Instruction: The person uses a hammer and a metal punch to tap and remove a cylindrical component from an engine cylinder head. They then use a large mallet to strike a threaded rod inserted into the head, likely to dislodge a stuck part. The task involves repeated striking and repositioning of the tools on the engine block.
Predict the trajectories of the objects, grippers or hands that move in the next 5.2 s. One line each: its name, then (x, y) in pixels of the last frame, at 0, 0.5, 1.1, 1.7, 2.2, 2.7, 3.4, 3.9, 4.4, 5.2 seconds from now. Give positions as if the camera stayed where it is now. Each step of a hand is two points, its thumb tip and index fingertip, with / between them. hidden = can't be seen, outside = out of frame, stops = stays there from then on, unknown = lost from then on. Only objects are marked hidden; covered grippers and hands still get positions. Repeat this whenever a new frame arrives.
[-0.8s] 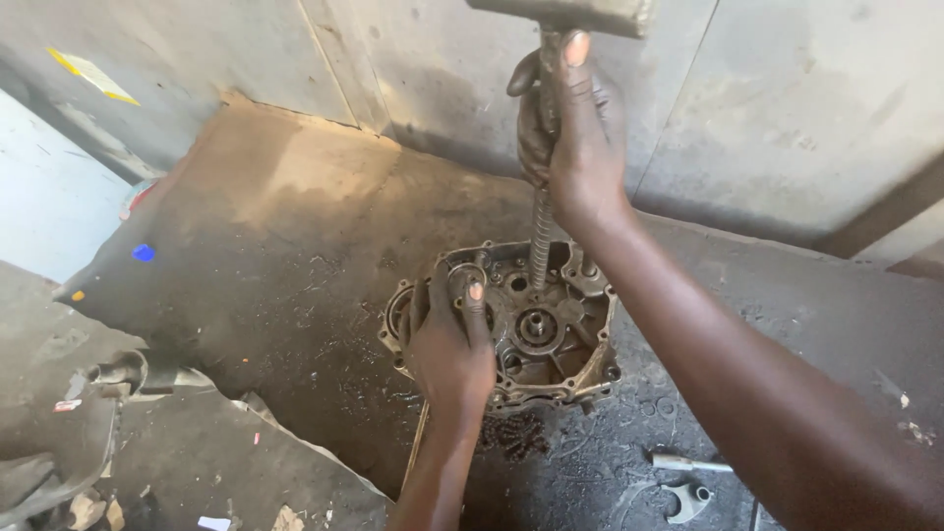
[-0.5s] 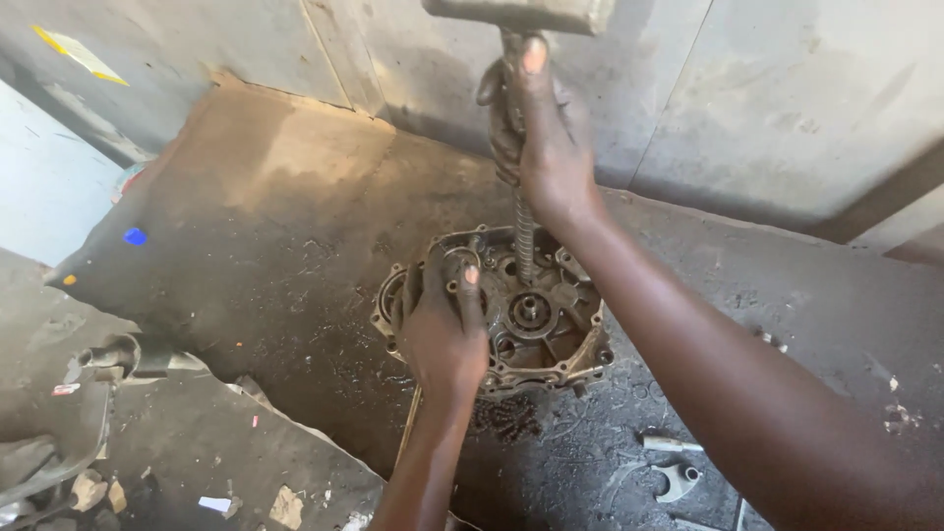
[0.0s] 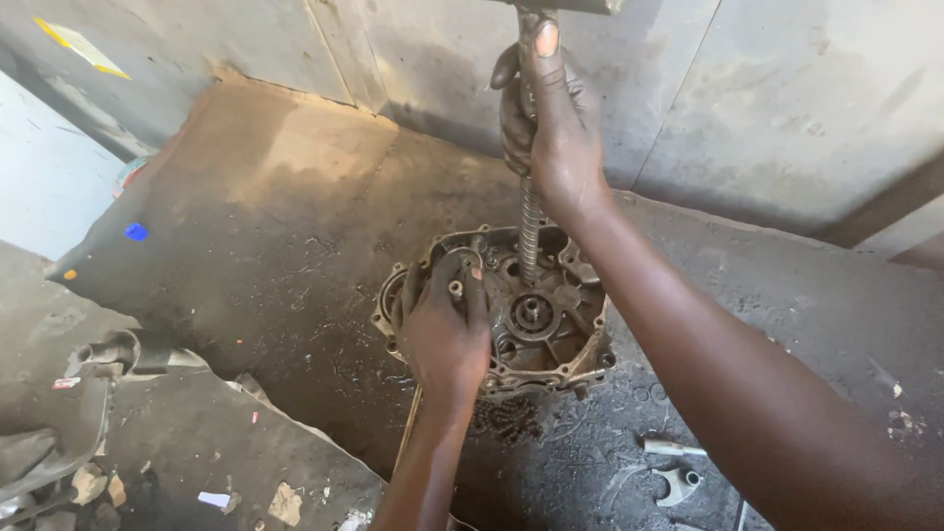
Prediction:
metal hammer with ribbed rebar handle: (531, 125) (519, 130) (527, 125) (527, 128) (525, 132) (519, 146) (530, 150) (559, 144) (617, 218) (683, 303)
right hand: (545, 41)/(500, 91) (526, 57)/(477, 103) (541, 52)/(490, 98) (542, 56)/(490, 101) (538, 55)/(488, 103) (520, 62)/(490, 104) (530, 69)/(522, 117) (786, 63)/(782, 91) unknown

